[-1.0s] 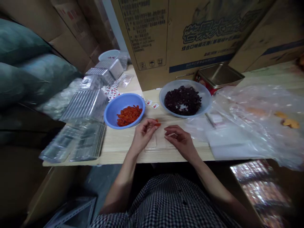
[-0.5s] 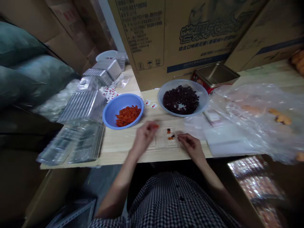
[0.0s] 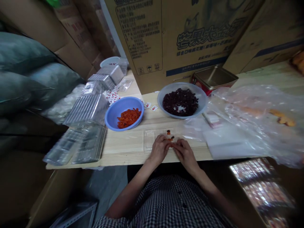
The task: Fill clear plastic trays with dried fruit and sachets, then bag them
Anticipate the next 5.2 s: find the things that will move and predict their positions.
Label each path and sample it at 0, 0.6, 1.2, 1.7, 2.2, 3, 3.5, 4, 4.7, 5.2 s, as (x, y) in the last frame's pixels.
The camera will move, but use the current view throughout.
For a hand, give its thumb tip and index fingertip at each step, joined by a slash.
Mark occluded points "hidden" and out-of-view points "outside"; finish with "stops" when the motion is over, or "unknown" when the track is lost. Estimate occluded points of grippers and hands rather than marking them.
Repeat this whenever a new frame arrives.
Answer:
small white and red sachet: (148, 105) hidden hidden (159, 134) (162, 133) (157, 132) (157, 132) (157, 132) (157, 132) hidden
small white and red sachet: (154, 108) (155, 111) (155, 116) (167, 136) (165, 138) (159, 140) (159, 140) (159, 140) (159, 140) hidden
orange dried mango pieces: hidden hidden hidden hidden hidden hidden (280, 113) (289, 114) (147, 136) (153, 137)
left hand: (170, 144)/(172, 144) (152, 112)/(154, 110) (152, 117)/(156, 115) (160, 133)/(161, 132) (163, 134)/(162, 130) (162, 143)/(161, 138) (158, 141)/(157, 137) unknown
right hand: (176, 149)/(171, 145) (158, 121)/(154, 117) (159, 118)/(156, 118) (170, 134)/(167, 132) (168, 134)/(164, 132) (177, 149)/(174, 139) (285, 114)/(285, 114) (286, 110)/(289, 114) (157, 133)/(156, 129) (154, 128)/(146, 134)

